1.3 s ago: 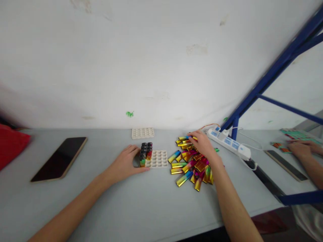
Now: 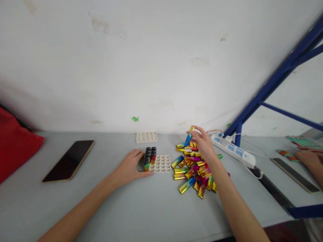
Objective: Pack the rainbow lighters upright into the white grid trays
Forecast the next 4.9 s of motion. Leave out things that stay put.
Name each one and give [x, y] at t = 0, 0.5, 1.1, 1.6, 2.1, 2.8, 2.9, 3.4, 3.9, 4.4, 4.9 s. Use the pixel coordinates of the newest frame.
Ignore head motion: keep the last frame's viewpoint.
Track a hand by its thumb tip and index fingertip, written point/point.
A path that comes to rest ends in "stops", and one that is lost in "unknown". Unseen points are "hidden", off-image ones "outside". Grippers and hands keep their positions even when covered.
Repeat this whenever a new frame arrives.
blue and gold lighter: [189, 136] [172, 149] [167, 159] [166, 155] [159, 160] [152, 163] stops
red and gold lighter: [201, 141] [201, 141] [201, 141] [201, 141] [201, 141] [201, 141] [201, 141] [201, 141] [198, 130] [171, 150] [167, 156]
right hand: [190, 130]/[191, 127] [168, 149]/[168, 145] [157, 158]/[166, 166] [159, 154]/[162, 162] [154, 160]/[159, 166] [173, 151]/[168, 146] [184, 145]/[180, 139] [199, 139]/[199, 136] [193, 126]/[193, 132] [163, 144]/[170, 157] [158, 153]/[168, 163]

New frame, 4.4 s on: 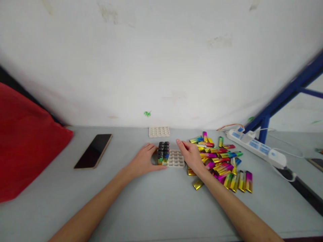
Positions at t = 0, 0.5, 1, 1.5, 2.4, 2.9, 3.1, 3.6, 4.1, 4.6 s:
red and gold lighter: [184, 145] [181, 152] [180, 153] [174, 156] [165, 157] [164, 160] stops
magenta and gold lighter: [205, 136] [205, 136] [205, 136] [205, 136] [205, 136] [205, 136] [205, 136] [205, 132] [205, 125] [183, 152]
left hand: [166, 169]/[159, 156] [166, 168]/[160, 155] [166, 168]/[160, 155] [166, 168]/[160, 155] [164, 164]/[159, 155] [163, 164]/[158, 151] [163, 163]/[158, 151] [162, 164]/[158, 151] [162, 165]/[158, 152] [163, 166]/[158, 155]
right hand: [176, 139]/[183, 152] [171, 148]/[181, 158] [170, 152]/[179, 159] [171, 151]/[172, 158] [160, 164]/[165, 163] [205, 136]/[203, 138] [212, 138]/[209, 136] [201, 131]/[201, 130] [197, 123]/[194, 124] [173, 151]/[183, 159]

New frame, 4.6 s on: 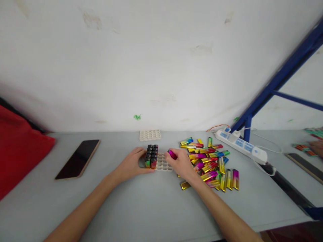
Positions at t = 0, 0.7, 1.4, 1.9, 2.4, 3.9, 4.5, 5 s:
magenta and gold lighter: [172, 155] [167, 155] [164, 151] [163, 151] stops
silver and gold lighter: hidden hidden hidden hidden [189, 144] [173, 149] [174, 152] [172, 153]
right hand: [163, 154]/[173, 161] [162, 152]/[168, 160] [159, 153]/[164, 155] [161, 154]/[162, 154] [187, 147]/[186, 146] [169, 138]/[174, 154] [171, 145]/[175, 157] [170, 144]/[174, 158]

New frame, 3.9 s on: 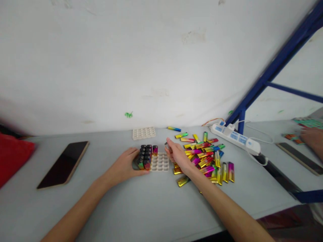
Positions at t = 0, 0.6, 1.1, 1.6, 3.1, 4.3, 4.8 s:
silver and gold lighter: [168, 146] [169, 149] [168, 150] [165, 147] [155, 151] stops
blue and gold lighter: [174, 128] [174, 128] [174, 128] [174, 128] [174, 128] [173, 141] [174, 145]
right hand: [163, 135]/[169, 152] [166, 142]/[171, 154] [165, 141]/[169, 155] [164, 140]/[163, 150] [178, 130]/[175, 129] [171, 134]/[169, 134] [164, 142]/[173, 152]

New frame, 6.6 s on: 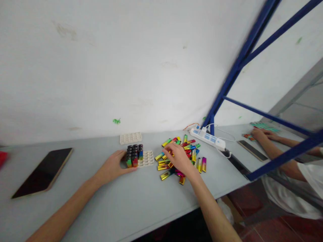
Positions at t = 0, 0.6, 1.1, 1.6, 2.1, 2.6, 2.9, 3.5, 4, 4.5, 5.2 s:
white grid tray: [142, 159] [141, 158] [145, 154] [148, 153] [148, 156] [147, 159] [146, 160] [147, 156] [145, 157] stops
green and gold lighter: [185, 138] [185, 138] [167, 129] [164, 141] [157, 145] [148, 151] [147, 151] [143, 152] stops
red and gold lighter: hidden hidden hidden hidden hidden hidden hidden hidden [174, 145] [170, 139] [159, 149]
left hand: [136, 168]/[130, 158] [135, 165]/[129, 157] [141, 162]/[133, 157] [144, 161]/[137, 155] [143, 162]/[136, 156] [143, 163]/[137, 155] [142, 163]/[136, 156] [142, 163]/[135, 157] stops
right hand: [163, 151]/[162, 154] [182, 137]/[184, 136] [161, 128]/[163, 134] [157, 141]/[163, 148] [155, 142]/[162, 149] [148, 154]/[148, 156] [145, 155]/[148, 155] [165, 143]/[164, 143] [172, 146]/[171, 142] [167, 139]/[168, 139] [155, 139]/[154, 148]

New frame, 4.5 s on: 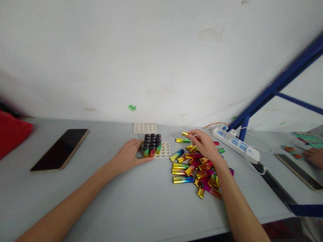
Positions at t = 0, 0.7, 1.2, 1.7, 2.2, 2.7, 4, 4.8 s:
white grid tray: [158, 151] [157, 151] [158, 151] [158, 151] [158, 153] [157, 154] [157, 152] [158, 162]
red and gold lighter: [188, 136] [181, 146] [178, 150] [175, 151] [163, 151] [160, 152] [157, 159] [157, 159]
left hand: [153, 158]/[146, 151] [154, 158]/[146, 150] [154, 158]/[146, 150] [153, 158]/[146, 149] [153, 158]/[147, 149] [153, 158]/[147, 149] [151, 160]/[140, 154] [149, 169]/[146, 157]
right hand: [186, 136]/[186, 136] [176, 136]/[171, 144] [172, 135]/[175, 154] [173, 135]/[168, 153] [160, 149]/[160, 151] [157, 153]/[160, 155] [183, 137]/[183, 134] [170, 141]/[179, 153]

